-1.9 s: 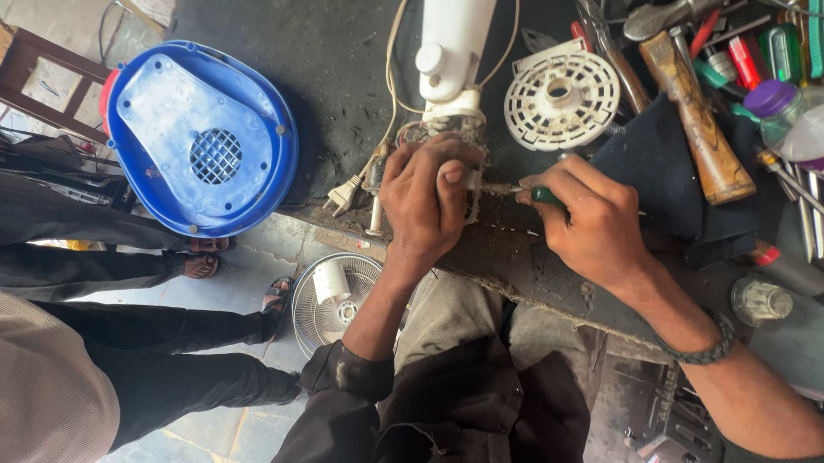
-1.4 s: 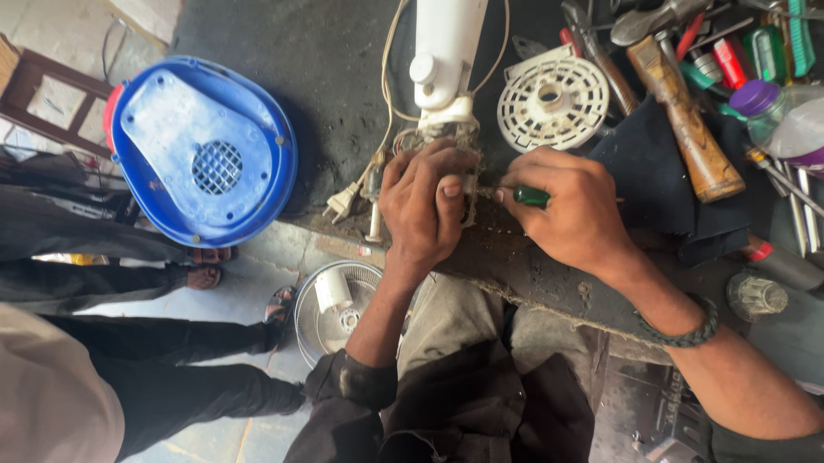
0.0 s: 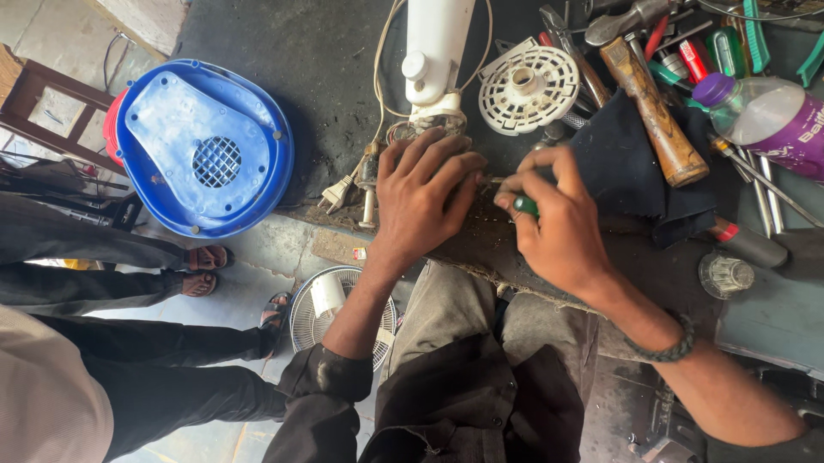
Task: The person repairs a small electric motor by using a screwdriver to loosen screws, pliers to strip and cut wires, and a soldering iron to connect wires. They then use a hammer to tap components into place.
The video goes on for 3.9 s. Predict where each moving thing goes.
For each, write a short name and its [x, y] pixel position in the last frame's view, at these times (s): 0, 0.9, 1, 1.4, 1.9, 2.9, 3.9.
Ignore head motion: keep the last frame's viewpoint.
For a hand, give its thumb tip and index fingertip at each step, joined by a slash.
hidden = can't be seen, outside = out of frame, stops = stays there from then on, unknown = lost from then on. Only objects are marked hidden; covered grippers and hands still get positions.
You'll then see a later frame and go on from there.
green-handled screwdriver: [520, 201] [607, 189] [602, 194] [547, 214] [547, 223] [517, 223] [536, 224]
left hand: [473, 174]/[477, 159] [478, 178]/[479, 174] [478, 174]/[477, 169] [479, 166]/[482, 148] [476, 189]/[475, 173] stops
right hand: [509, 199]/[508, 193] [603, 164]/[588, 176] [629, 160]/[602, 177] [536, 215]/[545, 194] [533, 220]/[541, 206] [505, 222]/[507, 205] [532, 225]/[539, 210]

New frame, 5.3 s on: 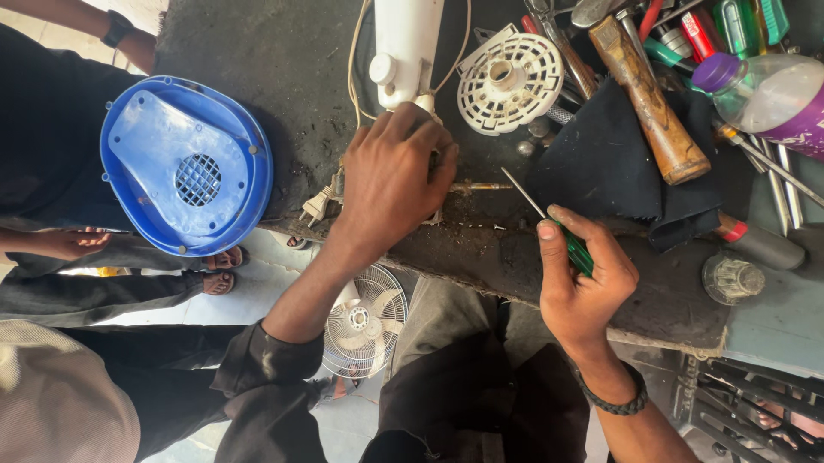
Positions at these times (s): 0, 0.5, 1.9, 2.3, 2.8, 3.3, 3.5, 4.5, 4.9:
green-handled screwdriver: [554, 226] [548, 227] [559, 216] [532, 191] [514, 221] stops
brown-handled combination pliers: [566, 51] [566, 51] [566, 51] [566, 51] [566, 51] [584, 12] [595, 10] [593, 182] [567, 188]
dark navy cloth: [605, 161] [605, 161] [605, 161] [605, 161] [605, 161] [605, 161] [623, 125] [529, 171] [541, 146]
left hand: [449, 150]/[438, 148] [458, 178]/[452, 173] [479, 168]/[469, 166] [476, 191]/[474, 180] [462, 195]/[469, 177] [494, 245]/[492, 227] [491, 243]/[489, 209] [488, 199]/[499, 197] [492, 198]/[494, 198]
right hand: [544, 225]/[553, 211] [539, 227]/[546, 213] [549, 219]/[555, 201] [517, 224]/[519, 201] [623, 112]/[629, 90] [590, 40]/[606, 28] outside [598, 195]/[580, 148] [562, 233]/[592, 113]

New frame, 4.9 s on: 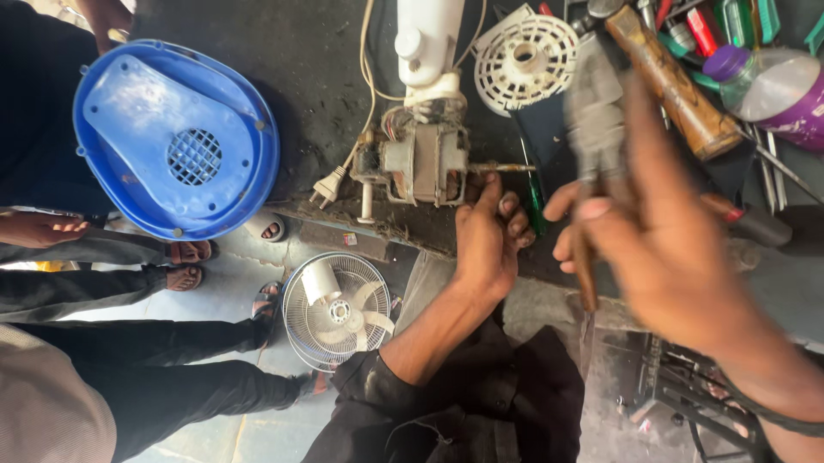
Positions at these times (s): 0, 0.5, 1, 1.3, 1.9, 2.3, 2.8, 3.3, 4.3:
brown-handled combination pliers: [600, 161] [530, 201] [540, 160] [580, 162] [582, 161] [560, 170] [553, 183] [560, 183] [571, 204]
left hand: [495, 181]/[496, 181] [500, 178]/[506, 193] [491, 180]/[495, 190] [491, 172]/[494, 203] [481, 191]/[499, 178] [420, 126]/[422, 103] [449, 98]/[441, 106] [448, 100]/[436, 111] [444, 102]/[436, 96]
right hand: [589, 206]/[622, 91] [542, 245]/[515, 172] [549, 211]/[546, 125] [583, 223]/[575, 133] [612, 189]/[585, 126] [577, 190]/[554, 141] [563, 185]/[560, 145] [579, 184]/[568, 145] [573, 235]/[603, 232]

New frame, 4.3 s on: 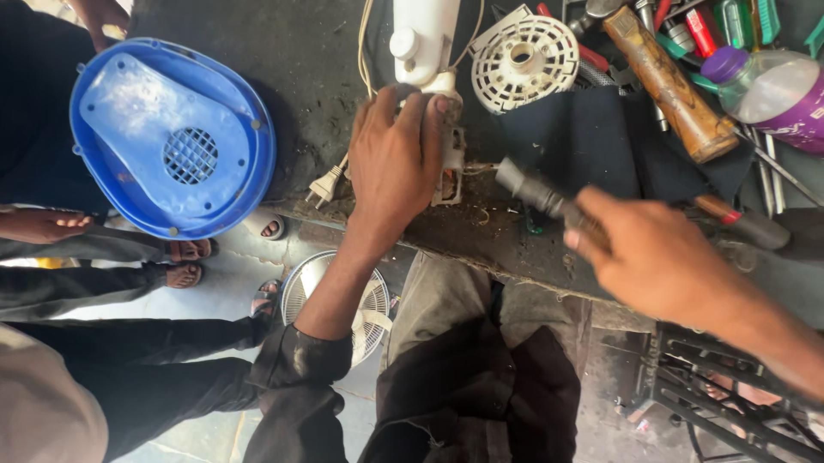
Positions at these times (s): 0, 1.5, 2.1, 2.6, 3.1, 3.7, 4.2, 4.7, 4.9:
brown-handled combination pliers: [566, 210] [608, 194] [622, 203] stops
red-handled wire cutters: [662, 13] [662, 13] [662, 13] [662, 13] [662, 13] outside outside outside [680, 19]
bundle of motor wires with white connectors: [389, 128] [389, 128] [382, 105] [385, 94] [370, 103] [361, 115] [365, 115] stops
left hand: [437, 106]/[429, 99] [329, 158]/[321, 140] [387, 111]/[390, 104] [388, 94]/[387, 89] [362, 107]/[376, 90] [345, 101]/[361, 96] stops
right hand: [568, 241]/[598, 238] [548, 207]/[582, 194] [530, 207]/[547, 214] [531, 207]/[547, 211] outside [646, 14]/[691, 8] unknown

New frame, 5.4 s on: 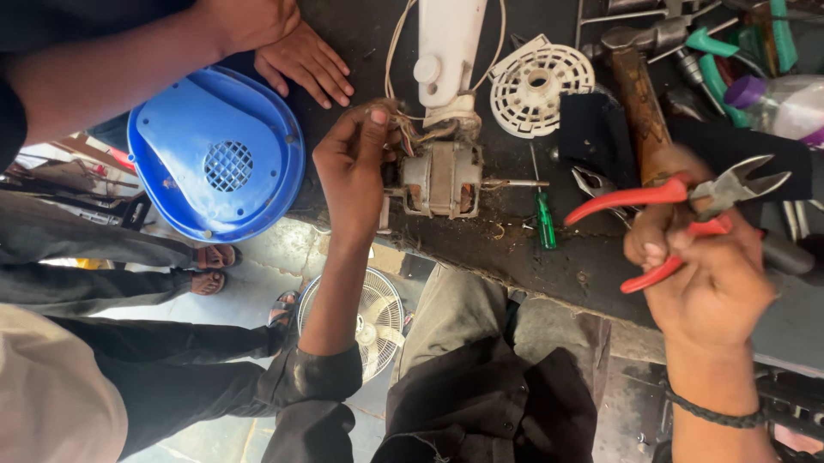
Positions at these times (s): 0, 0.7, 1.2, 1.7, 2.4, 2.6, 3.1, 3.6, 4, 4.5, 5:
red-handled wire cutters: [680, 212] [488, 127] [486, 126] [581, 139] [471, 126] [466, 117] [473, 111] [481, 114] [467, 122] [469, 126] [463, 133]
bundle of motor wires with white connectors: [398, 121] [423, 122] [426, 121] [421, 125] [411, 124] [405, 116] [409, 112] [425, 103] [410, 122] stops
left hand: [381, 110]/[393, 106] [406, 106]/[420, 99] [411, 102]/[424, 114] [401, 109]/[417, 111] [388, 111]/[407, 104] [386, 107]/[403, 101] [392, 93]/[409, 93] [408, 85]/[419, 90] [399, 109]/[405, 105] [406, 116]/[409, 107] [407, 117]/[410, 109]
right hand: [697, 241]/[682, 209] [506, 135]/[474, 84] [520, 126]/[477, 95] [627, 65]/[597, 90] [513, 135]/[464, 90] [509, 119]/[454, 84] [497, 113]/[461, 67] [492, 129]/[499, 104] [465, 139]/[484, 129] [464, 148]/[497, 155] [457, 147]/[486, 149]

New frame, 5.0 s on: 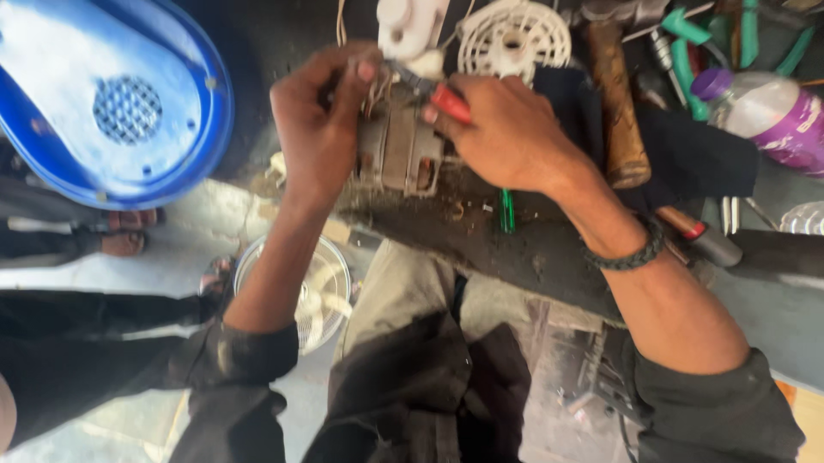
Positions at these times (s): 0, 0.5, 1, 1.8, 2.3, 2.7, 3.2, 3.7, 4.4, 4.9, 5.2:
brown-handled combination pliers: [610, 208] [610, 208] [610, 208] [610, 208] [610, 210] [619, 221] outside [508, 81] [493, 87] stops
red-handled wire cutters: [440, 95] [536, 69] [559, 91] [562, 149] [532, 155] stops
bundle of motor wires with white connectors: [376, 77] [379, 56] [374, 56] [385, 57] [389, 49] [382, 56] [372, 51] [370, 54] stops
left hand: [369, 67]/[372, 58] [376, 69]/[376, 32] [385, 63]/[383, 30] [402, 61]/[402, 38] [399, 49]/[411, 29] [404, 64]/[402, 46] [397, 48]/[400, 56] [399, 54]/[395, 51] [400, 61]/[399, 59] stops
right hand: [424, 112]/[453, 118] [458, 93]/[492, 92] [501, 135]/[524, 87] [554, 188]/[571, 160] [603, 247]/[646, 196] [620, 265]/[649, 225] [647, 247]/[646, 189] [511, 121]/[523, 62] [547, 123]/[524, 49] [539, 126]/[524, 75] [524, 127]/[522, 79]

